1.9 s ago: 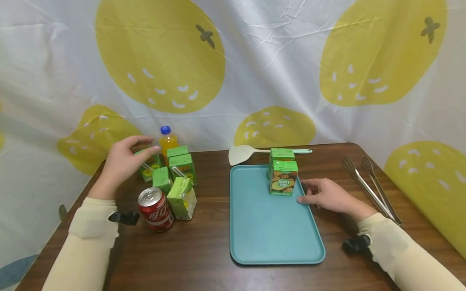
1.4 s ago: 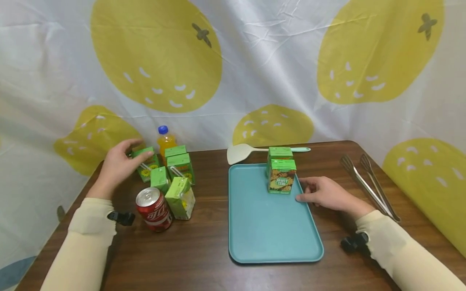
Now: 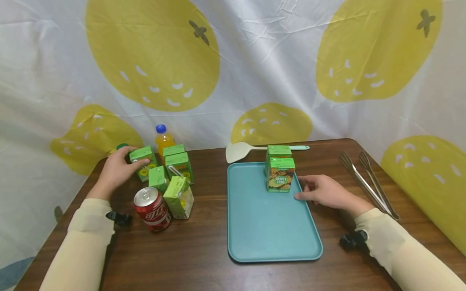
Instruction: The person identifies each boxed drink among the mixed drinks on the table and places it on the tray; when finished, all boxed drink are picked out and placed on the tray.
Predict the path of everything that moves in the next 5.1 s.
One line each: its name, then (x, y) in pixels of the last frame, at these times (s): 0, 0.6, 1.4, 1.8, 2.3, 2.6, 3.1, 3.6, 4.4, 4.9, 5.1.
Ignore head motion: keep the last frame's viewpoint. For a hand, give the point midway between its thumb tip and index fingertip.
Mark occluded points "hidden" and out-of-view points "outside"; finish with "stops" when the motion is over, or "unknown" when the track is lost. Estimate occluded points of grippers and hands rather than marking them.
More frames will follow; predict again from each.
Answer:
green drink carton with yellow flowers: (145, 163) (144, 164) (144, 163) (143, 159) (141, 152) (144, 146) (156, 142) (175, 144) (206, 156) (226, 166) (234, 171)
left hand: (153, 154) (153, 155) (152, 155) (149, 150) (148, 142) (150, 136) (162, 132) (181, 134) (212, 147) (231, 158) (239, 163)

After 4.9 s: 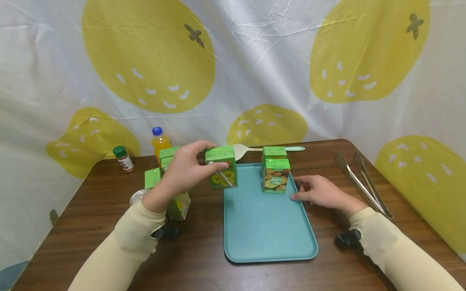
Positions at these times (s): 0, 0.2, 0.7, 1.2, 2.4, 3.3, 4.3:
green drink carton with yellow flowers: (221, 167) (229, 172) (250, 182) (263, 191) (276, 196) (279, 195) (280, 195)
left hand: (227, 159) (234, 164) (254, 174) (267, 181) (279, 185) stops

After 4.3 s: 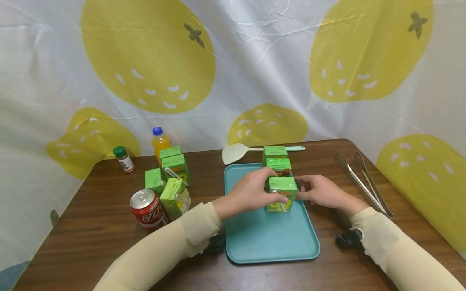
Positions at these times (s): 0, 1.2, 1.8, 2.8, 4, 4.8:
left hand: (283, 187) (234, 161) (195, 153) (163, 164) (164, 180) (162, 183)

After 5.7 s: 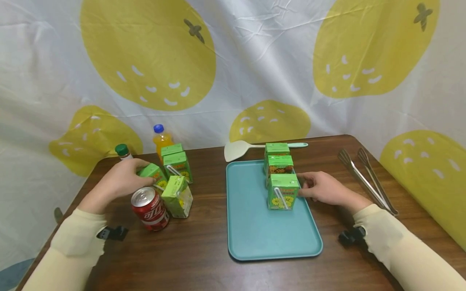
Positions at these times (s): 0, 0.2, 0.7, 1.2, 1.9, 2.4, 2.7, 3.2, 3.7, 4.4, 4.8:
green drink carton with yellow flowers: (155, 179) (153, 178) (151, 178) (148, 174) (142, 164) (141, 159) (144, 155) (161, 152) (183, 159) (214, 176) (230, 186)
left hand: (161, 172) (161, 171) (157, 169) (153, 162) (146, 153) (144, 147) (145, 143) (161, 140) (183, 145) (217, 165) (234, 174)

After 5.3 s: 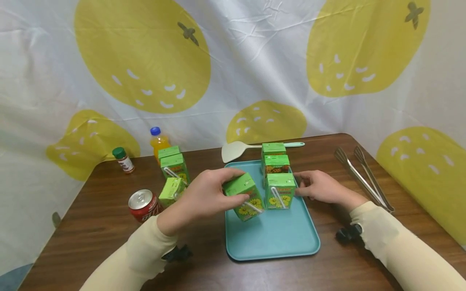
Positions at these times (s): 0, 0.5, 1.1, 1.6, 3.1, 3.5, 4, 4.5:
green drink carton with yellow flowers: (245, 197) (265, 204) (278, 213) (288, 216) stops
left hand: (250, 185) (270, 192) (282, 201) (292, 204) (296, 208) (290, 206) (265, 187) (224, 168)

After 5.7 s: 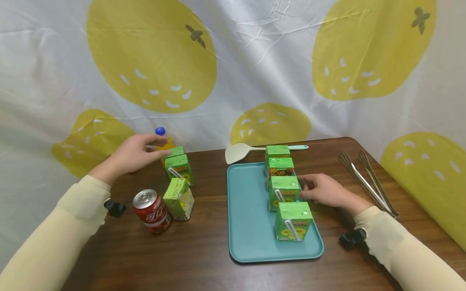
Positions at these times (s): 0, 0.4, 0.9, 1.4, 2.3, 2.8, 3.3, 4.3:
green drink carton with yellow flowers: (175, 154) (174, 153) (175, 153) (175, 154) (171, 155) (162, 168) (156, 173) (154, 173)
left hand: (177, 146) (176, 150) (176, 151) (174, 152) (170, 156) (160, 162) (152, 167) (162, 166)

